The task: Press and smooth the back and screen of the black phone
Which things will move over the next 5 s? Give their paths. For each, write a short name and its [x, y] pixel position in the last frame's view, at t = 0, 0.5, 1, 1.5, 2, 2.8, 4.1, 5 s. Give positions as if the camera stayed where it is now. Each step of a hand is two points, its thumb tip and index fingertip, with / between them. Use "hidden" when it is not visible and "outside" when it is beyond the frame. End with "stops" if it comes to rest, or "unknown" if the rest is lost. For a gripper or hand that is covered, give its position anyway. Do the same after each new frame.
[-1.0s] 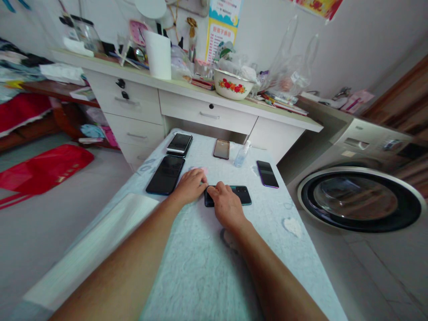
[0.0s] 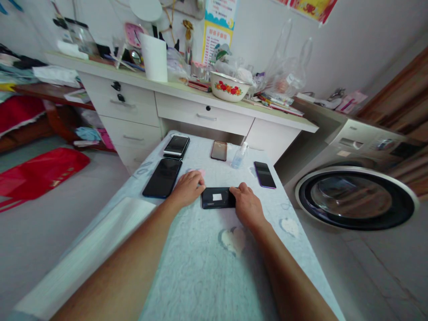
right hand: [237, 195]/[230, 192] [230, 196]/[225, 195] [217, 203]/[212, 202] [229, 197]/[223, 196] [236, 194]/[229, 192] [239, 198]/[233, 198] [214, 206]/[209, 204] [240, 200]/[233, 197]

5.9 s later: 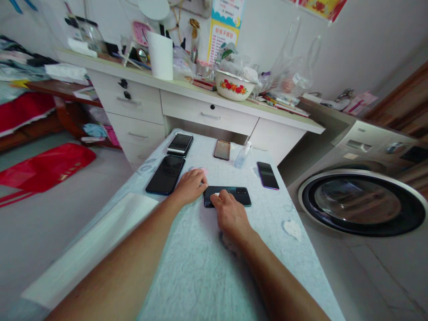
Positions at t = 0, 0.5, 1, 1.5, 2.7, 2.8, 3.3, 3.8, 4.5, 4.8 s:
right hand: [217, 204]/[212, 202] [223, 196]/[218, 196] [211, 198]/[206, 199] [210, 211]/[205, 214] [209, 209]/[205, 210] [211, 209]/[207, 211] [223, 206]/[216, 201] [207, 210]/[204, 211] [232, 210]/[222, 207] [231, 206]/[223, 205]

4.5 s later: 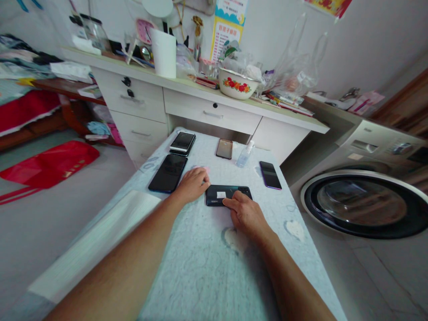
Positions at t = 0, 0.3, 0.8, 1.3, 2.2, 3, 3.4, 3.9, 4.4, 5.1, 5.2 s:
right hand: [235, 209]/[224, 206] [233, 206]/[225, 204] [224, 205]/[216, 201] [239, 200]/[231, 197] [234, 198]/[226, 194] [242, 198]/[236, 195] [235, 198]/[227, 195] [244, 195]/[237, 191] [250, 194]/[244, 192] [242, 194]/[236, 190] [244, 194]/[237, 190]

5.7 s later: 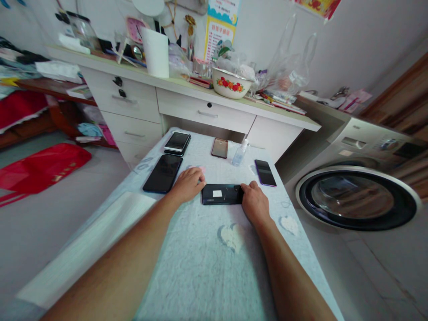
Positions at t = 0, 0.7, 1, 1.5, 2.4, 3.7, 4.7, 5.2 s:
right hand: [246, 191]/[241, 190] [239, 195]/[233, 192] [238, 196]/[232, 192] [249, 195]/[243, 193] [240, 198]/[234, 196] [248, 195]/[243, 196] [239, 196]/[233, 196] [238, 192]/[233, 192]

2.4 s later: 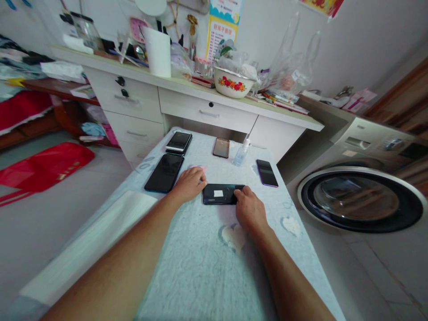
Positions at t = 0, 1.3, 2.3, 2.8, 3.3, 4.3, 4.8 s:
right hand: [241, 198]/[235, 196] [250, 195]/[245, 196] [240, 196]/[234, 196] [239, 192]/[234, 192] [240, 193]/[234, 193] [226, 201]/[220, 198] [234, 195]/[228, 193]

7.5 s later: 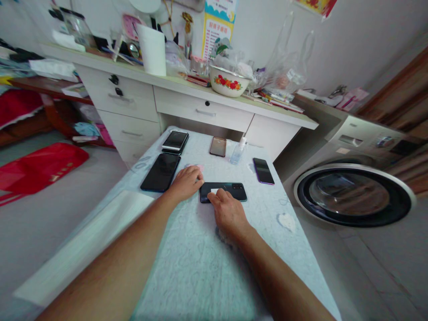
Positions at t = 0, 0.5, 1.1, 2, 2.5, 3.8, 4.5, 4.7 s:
right hand: [215, 203]/[210, 201] [227, 201]/[221, 198] [225, 203]/[219, 199] [225, 207]/[216, 203] [235, 202]/[227, 200] [242, 199]/[237, 201] [228, 200]/[224, 203] [227, 200]/[224, 203]

